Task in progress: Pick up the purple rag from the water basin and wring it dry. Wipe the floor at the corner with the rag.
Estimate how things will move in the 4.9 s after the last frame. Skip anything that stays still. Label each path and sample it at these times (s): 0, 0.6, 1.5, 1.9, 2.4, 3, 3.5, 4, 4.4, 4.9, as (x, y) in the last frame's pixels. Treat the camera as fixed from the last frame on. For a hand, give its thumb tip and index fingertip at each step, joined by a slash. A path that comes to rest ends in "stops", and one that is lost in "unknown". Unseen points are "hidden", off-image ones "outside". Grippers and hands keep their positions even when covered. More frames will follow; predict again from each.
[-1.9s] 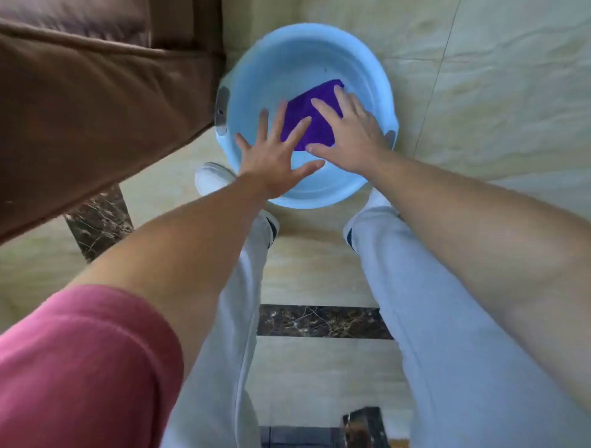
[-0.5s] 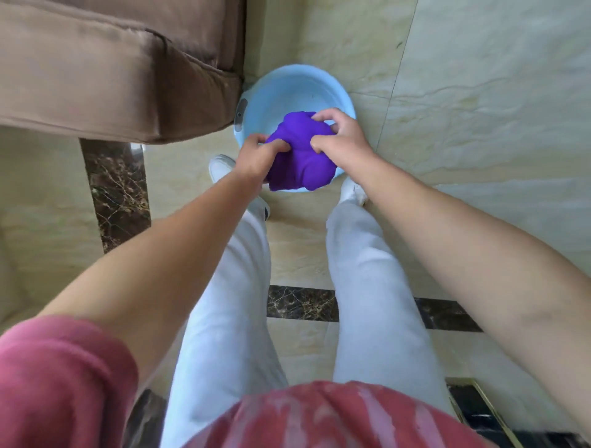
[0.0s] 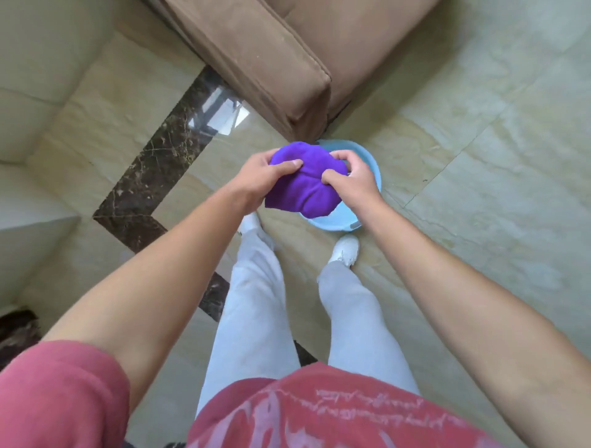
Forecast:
purple rag: (306, 180) (68, 78) (54, 2) (117, 34) (129, 32) (131, 20) (131, 21) (92, 82) (127, 25) (72, 111)
left hand: (301, 167)/(302, 160) (22, 57)/(41, 47) (38, 20)/outside (107, 48)/(108, 34) (121, 46)/(115, 32) (123, 104)/(105, 98) (130, 108)/(104, 97) (126, 120)/(100, 115) (111, 133)/(83, 133) (107, 167)/(85, 172)
right hand: (324, 176)/(325, 160) (46, 66)/(50, 16) outside (113, 27)/(106, 15) (127, 26)/(122, 1) (122, 39)/(123, 25) (127, 39)/(124, 24) (94, 96)/(89, 88) (123, 40)/(124, 26) (72, 128)/(66, 116)

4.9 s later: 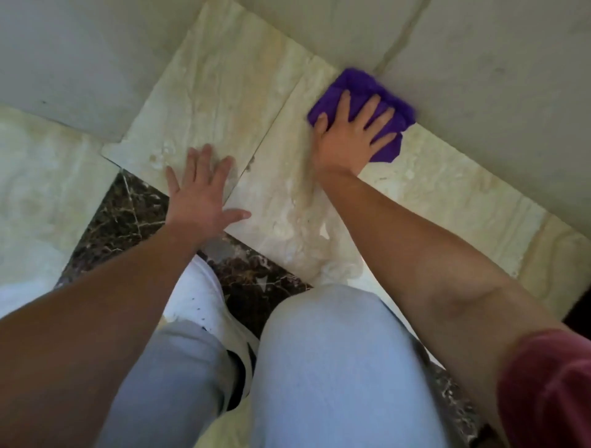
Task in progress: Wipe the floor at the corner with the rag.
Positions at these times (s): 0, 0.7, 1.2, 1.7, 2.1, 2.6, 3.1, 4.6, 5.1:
purple rag: (362, 115) (397, 140) (266, 51) (222, 24) (221, 26) (172, 102) (199, 61) (108, 185) (63, 150)
left hand: (249, 209)/(227, 156) (239, 201)/(206, 138) (239, 204)/(203, 138) (226, 201)/(205, 141) (191, 215)/(150, 157) (191, 224)/(155, 179) (191, 242)/(155, 196) (128, 263)/(94, 220) (38, 247)/outside
right hand: (325, 120)/(348, 100) (365, 154)/(388, 129) (238, 71)/(256, 39) (200, 56)/(207, 24) (211, 57)/(202, 30) (166, 135)/(148, 108) (188, 92)/(188, 56) (96, 211)/(94, 179) (46, 179)/(61, 141)

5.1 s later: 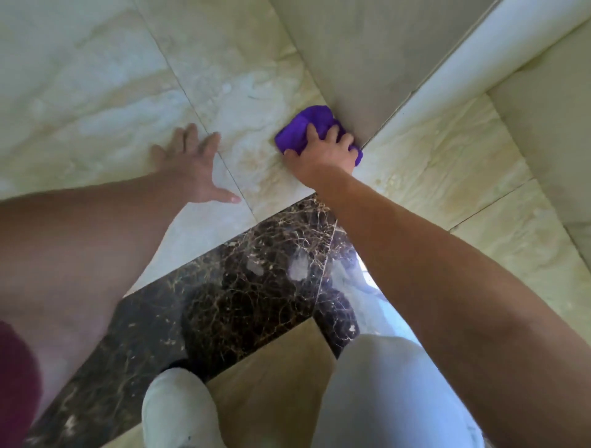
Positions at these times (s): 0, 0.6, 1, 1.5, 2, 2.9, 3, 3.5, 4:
purple rag: (317, 138) (310, 142) (313, 135) (244, 17) (281, 75) outside outside (249, 17) outside
left hand: (239, 201)/(213, 131) (223, 183)/(217, 123) (229, 180)/(216, 119) (215, 184)/(217, 120) (205, 114)/(194, 63) (191, 80)/(159, 16) (192, 82)/(160, 17) (155, 49)/outside (154, 48)/outside
right hand: (289, 151)/(313, 128) (297, 171)/(303, 134) (299, 153)/(313, 126) (232, 31)/(243, 3) (262, 92)/(278, 63) outside outside (235, 34)/(249, 8) outside

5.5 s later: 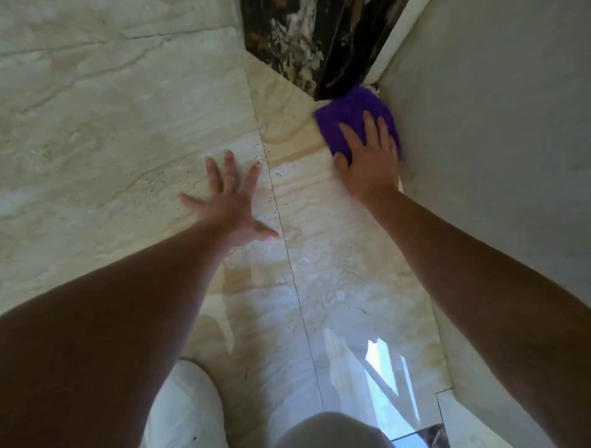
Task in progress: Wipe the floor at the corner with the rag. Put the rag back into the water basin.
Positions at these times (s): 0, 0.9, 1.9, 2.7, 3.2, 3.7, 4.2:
purple rag: (358, 127) (382, 224) hidden hidden hidden hidden outside
left hand: (278, 240)/(256, 163) (287, 233)/(273, 192) unknown
right hand: (340, 153)/(345, 123) (374, 259)/(376, 226) unknown

